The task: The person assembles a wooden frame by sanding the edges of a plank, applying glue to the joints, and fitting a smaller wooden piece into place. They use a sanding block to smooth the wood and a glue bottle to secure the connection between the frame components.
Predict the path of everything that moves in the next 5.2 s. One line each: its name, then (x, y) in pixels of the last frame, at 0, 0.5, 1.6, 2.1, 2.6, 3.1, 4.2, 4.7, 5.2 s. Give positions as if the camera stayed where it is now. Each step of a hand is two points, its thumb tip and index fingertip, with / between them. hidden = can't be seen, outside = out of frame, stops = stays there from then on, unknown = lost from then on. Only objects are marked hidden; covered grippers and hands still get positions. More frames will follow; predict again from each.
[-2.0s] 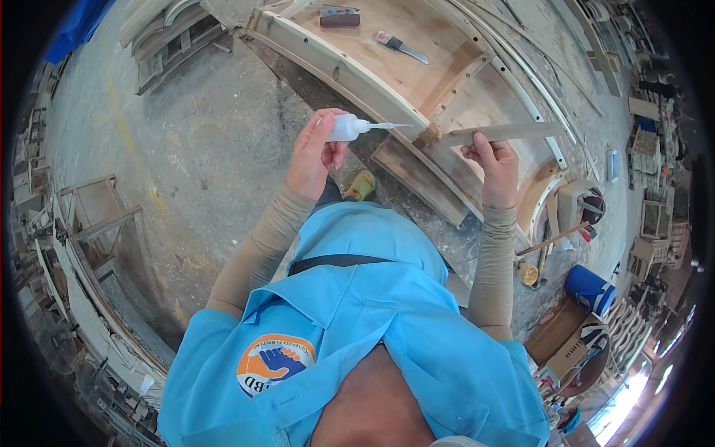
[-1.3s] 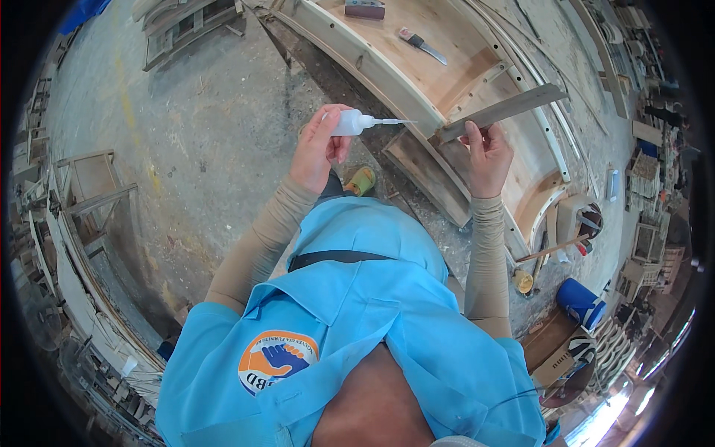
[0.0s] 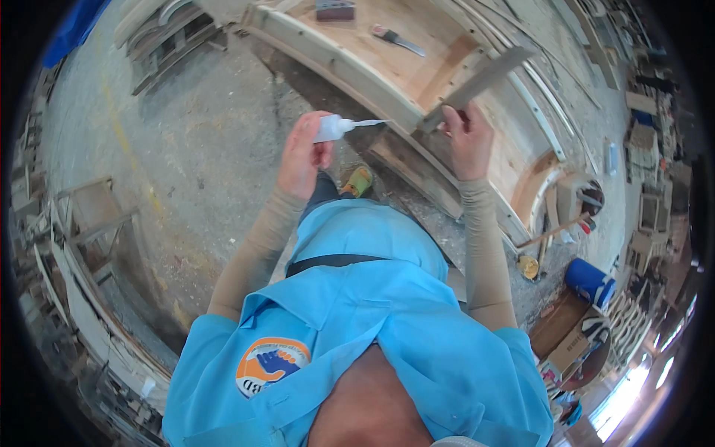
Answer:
white plastic glue bottle: (332, 127) (335, 128) (334, 131) (335, 126) (332, 125) (336, 124) (346, 119) stops
left hand: (311, 117)/(332, 118) (314, 116)/(334, 117) (314, 119)/(333, 121) (315, 114)/(334, 116) (312, 113)/(332, 115) (317, 110)/(336, 114) (333, 106)/(347, 109) (343, 115)/(347, 110) (337, 112)/(349, 110)
right hand: (443, 107)/(446, 106) (440, 104)/(442, 104) (439, 107)/(443, 113) (436, 108)/(439, 112) (438, 108)/(442, 113) (444, 110)/(442, 108) (434, 123)/(442, 111) (433, 121)/(443, 113) (428, 126)/(443, 108)

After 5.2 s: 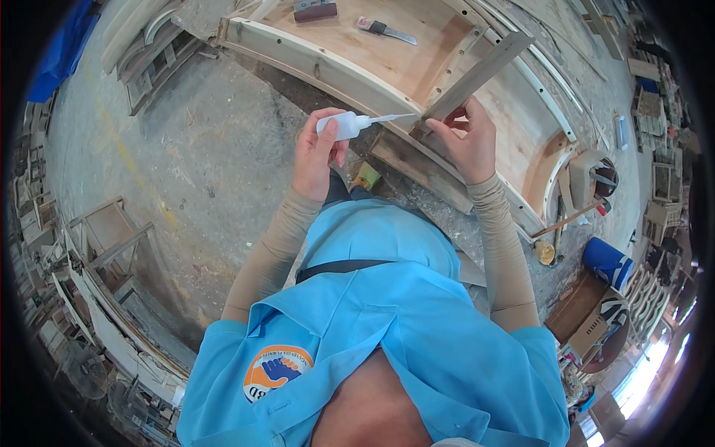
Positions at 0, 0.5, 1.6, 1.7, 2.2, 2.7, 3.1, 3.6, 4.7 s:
white plastic glue bottle: (345, 125) (339, 118) (340, 120) (340, 117) (337, 123) (349, 134) (355, 134) (355, 137) (347, 120)
left hand: (331, 118)/(344, 113) (326, 113)/(338, 108) (321, 113)/(338, 107) (320, 110)/(337, 105) (322, 118)/(336, 112) (349, 133)/(346, 119) (358, 136)/(350, 119) (359, 140)/(349, 122) (347, 119)/(343, 107)
right hand: (429, 122)/(444, 101) (421, 127)/(444, 113) (418, 127)/(442, 111) (417, 127)/(445, 112) (427, 121)/(445, 105) (453, 133)/(457, 120) (452, 136)/(455, 126) (447, 137)/(454, 128) (424, 129)/(449, 108)

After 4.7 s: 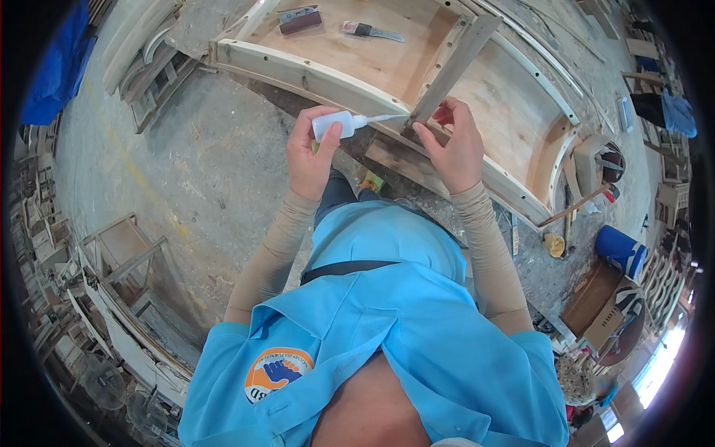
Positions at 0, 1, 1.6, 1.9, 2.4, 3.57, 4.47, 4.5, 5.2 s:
white plastic glue bottle: (338, 125) (342, 129) (342, 69) (363, 56) (382, 71) (399, 91) stops
thin flat wooden strip: (455, 69) (455, 70) (470, 90) (471, 123) (491, 122) (488, 102) (484, 97) stops
left hand: (338, 124)/(334, 113) (344, 128)/(338, 116) (346, 70)/(348, 59) (364, 59)/(370, 55) (377, 77)/(389, 68) (392, 104)/(420, 77) (393, 104)/(417, 77) (393, 104)/(418, 77) (399, 97)/(419, 78)
right hand: (418, 127)/(440, 103) (419, 129)/(440, 104) (420, 145)/(450, 119) (415, 167)/(450, 138) (409, 177)/(444, 160) (427, 166)/(438, 158) stops

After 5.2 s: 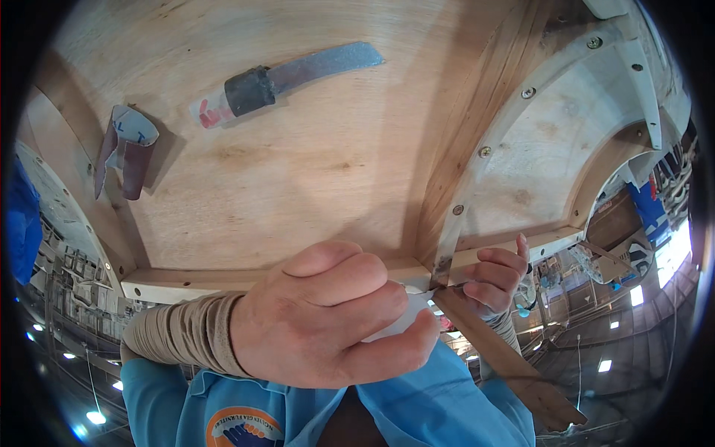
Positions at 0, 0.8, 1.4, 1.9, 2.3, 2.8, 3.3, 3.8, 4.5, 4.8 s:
white plastic glue bottle: (404, 313) (315, 312) (266, 414) (292, 429) (285, 412) (291, 423) (285, 406) (277, 397) (291, 393) (312, 387)
thin flat wooden strip: (506, 363) (525, 317) (517, 294) (513, 279) (516, 277) (513, 270) (525, 246) (526, 265) (518, 277) (514, 261)
left hand: (402, 349)/(432, 328) (324, 354)/(312, 287) (216, 347)/(232, 310) (233, 354)/(246, 328) (233, 337)/(246, 315) (228, 347)/(245, 315) (240, 341)/(253, 315) (235, 333)/(247, 307) (246, 330)/(258, 303) (264, 326)/(277, 297)
right hand: (440, 285)/(463, 288) (430, 255)/(469, 228) (434, 235)/(473, 216) (431, 225)/(469, 208) (431, 230)/(460, 209) (432, 225)/(461, 201) (434, 222)/(460, 163) (436, 233)/(453, 163) (433, 230)/(450, 191) (430, 220)/(452, 187)

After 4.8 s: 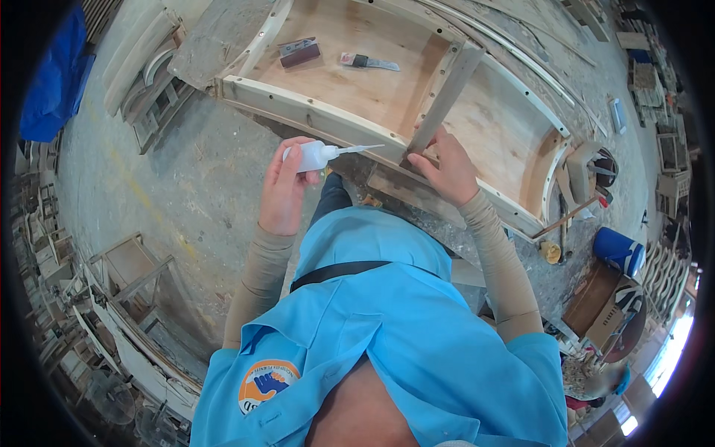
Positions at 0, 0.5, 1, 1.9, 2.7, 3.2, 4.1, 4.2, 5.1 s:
white plastic glue bottle: (312, 155) (335, 176) (296, 133) (239, 9) (239, 23) stops
dark worn metal hand tool: hidden hidden (569, 233) (569, 233) (569, 233) (569, 233) (558, 285) (506, 243) (354, 173)
left hand: (290, 147)/(311, 141) (298, 161)/(320, 154) (271, 128)/(271, 117) (236, 21)/(230, 13) (188, 53)/(178, 41) (137, 96)/(131, 78) (401, 130)/(434, 109) (445, 218)/(486, 208) (354, 199)/(357, 176)
right hand: (412, 158)/(424, 136) (415, 145)/(419, 129) (414, 150)/(421, 137) (414, 166)/(429, 150) (569, 252)/(571, 248) (555, 249)/(560, 240) (546, 295)/(548, 274) (512, 283)/(511, 259) (426, 140)/(431, 121)

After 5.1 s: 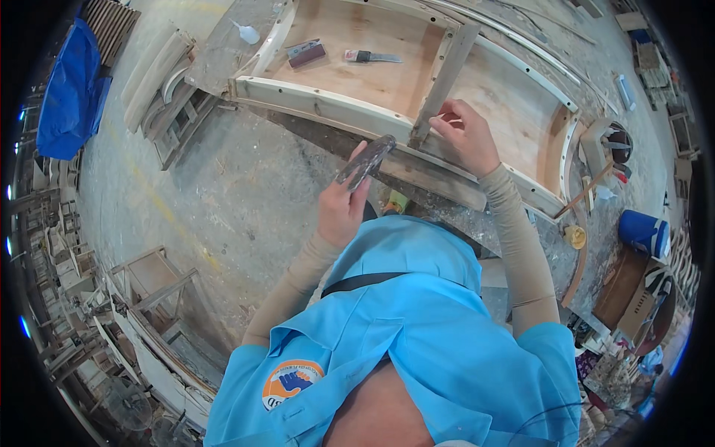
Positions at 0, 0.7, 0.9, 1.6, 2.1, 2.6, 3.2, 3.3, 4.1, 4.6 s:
thin flat wooden strip: (445, 83) (447, 77) (447, 76) (456, 80) (480, 82) (480, 83) (483, 101) (478, 100) (458, 96) (459, 90)
dark worn metal hand tool: (366, 163) (404, 167) (407, 166) (394, 164) (395, 169) (402, 169) (376, 176) stops
left hand: (365, 184)/(366, 161) (391, 183)/(404, 144) (390, 183)/(406, 145) (386, 180)/(393, 148) (382, 185)/(391, 151) (387, 188)/(400, 149) (366, 193)/(370, 170) (366, 194)/(370, 170) (361, 200)/(366, 166) (361, 195)/(368, 163)
right hand: (432, 122)/(435, 106) (427, 119)/(427, 118) (427, 119)/(428, 117) (430, 120)/(431, 121) (453, 106)/(447, 104) (452, 107)/(447, 106) (446, 120)/(448, 115) (444, 123)/(446, 117) (435, 127)/(436, 115) (435, 125)/(436, 114)

